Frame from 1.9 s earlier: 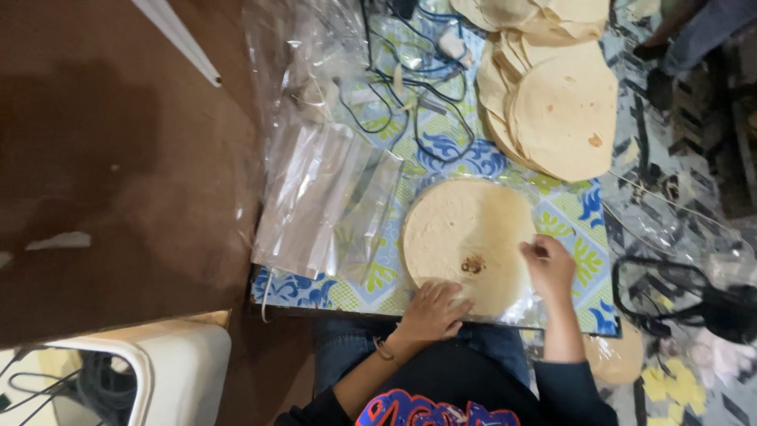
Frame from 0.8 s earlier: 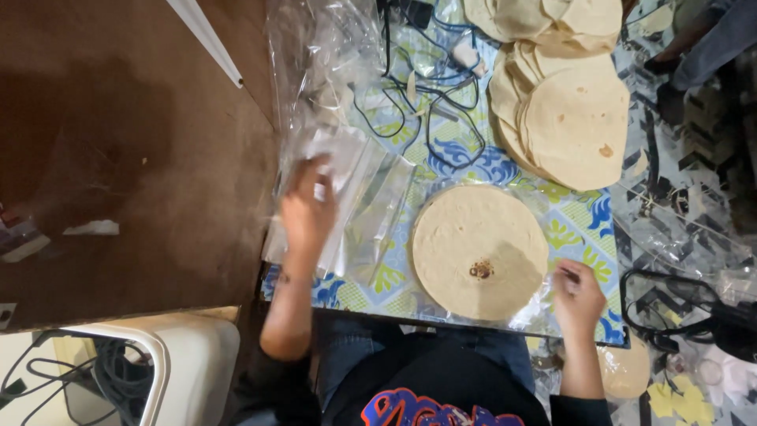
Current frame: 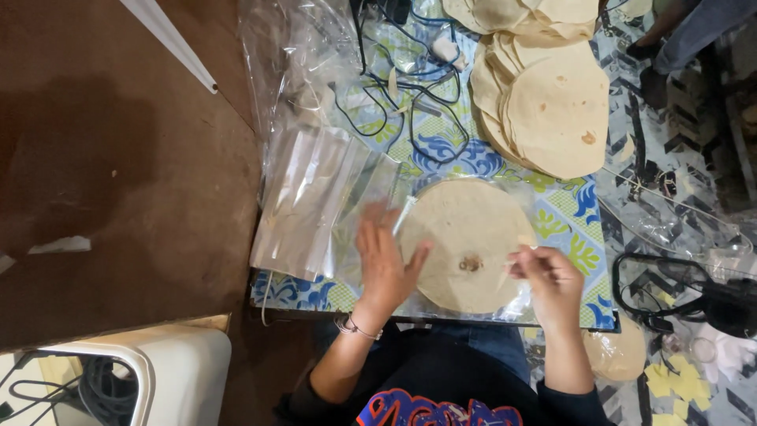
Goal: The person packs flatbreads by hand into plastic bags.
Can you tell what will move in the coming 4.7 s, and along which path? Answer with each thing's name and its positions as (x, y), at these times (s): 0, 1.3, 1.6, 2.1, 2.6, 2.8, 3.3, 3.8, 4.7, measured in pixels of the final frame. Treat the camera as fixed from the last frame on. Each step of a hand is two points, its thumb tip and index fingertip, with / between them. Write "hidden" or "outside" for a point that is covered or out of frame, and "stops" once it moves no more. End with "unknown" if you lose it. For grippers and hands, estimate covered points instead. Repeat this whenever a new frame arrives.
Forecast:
round flatbread with small brown spot: (558, 116) (558, 116) (558, 116) (558, 116) (558, 116) (558, 116) (562, 115) (558, 120) (684, 118)
left hand: (429, 243)/(397, 208) (412, 236)/(390, 215) (405, 264)/(383, 243) (417, 260)/(408, 240) (420, 245)/(400, 215) (405, 240)/(392, 216) (404, 237)/(392, 216) (403, 240)/(393, 219) (414, 245)/(400, 222)
right hand: (519, 262)/(515, 257) (529, 255)/(536, 259) (525, 283)/(540, 275) (527, 266)/(547, 259) (498, 230)/(515, 208) (523, 174)/(540, 160) (524, 133)/(536, 123) (619, 139)/(622, 145) (698, 208)/(695, 191)

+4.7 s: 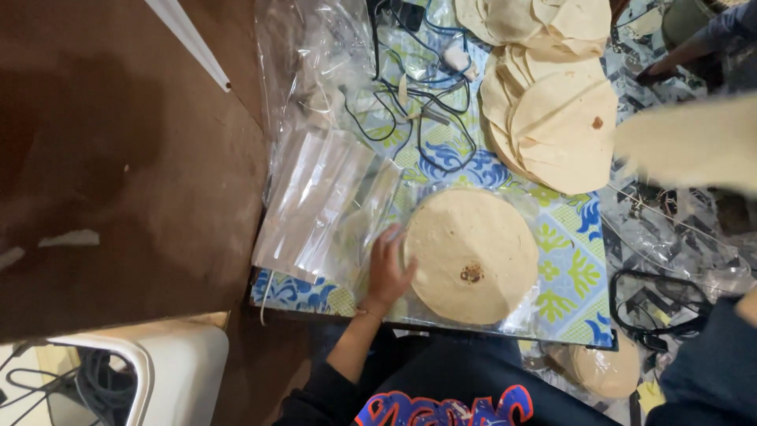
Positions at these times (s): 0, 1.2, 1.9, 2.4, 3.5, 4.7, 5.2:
round flatbread with small brown spot: (692, 144) (466, 260) (471, 264) stops
clear plastic sheet: (337, 211) (337, 211) (337, 211) (337, 211) (329, 203) (322, 207) (319, 211)
left hand: (418, 256)/(405, 233) (431, 321)/(433, 291) (435, 317)/(442, 311) (431, 319)/(432, 307) (310, 221)/(302, 204) (329, 240)/(325, 228) (319, 230)/(311, 233)
right hand: (703, 235)/(700, 217) (521, 303)/(526, 282) (522, 293)/(544, 282) (513, 303)/(546, 285) (530, 302)/(551, 286) (519, 300)/(534, 280) (519, 298)/(532, 279)

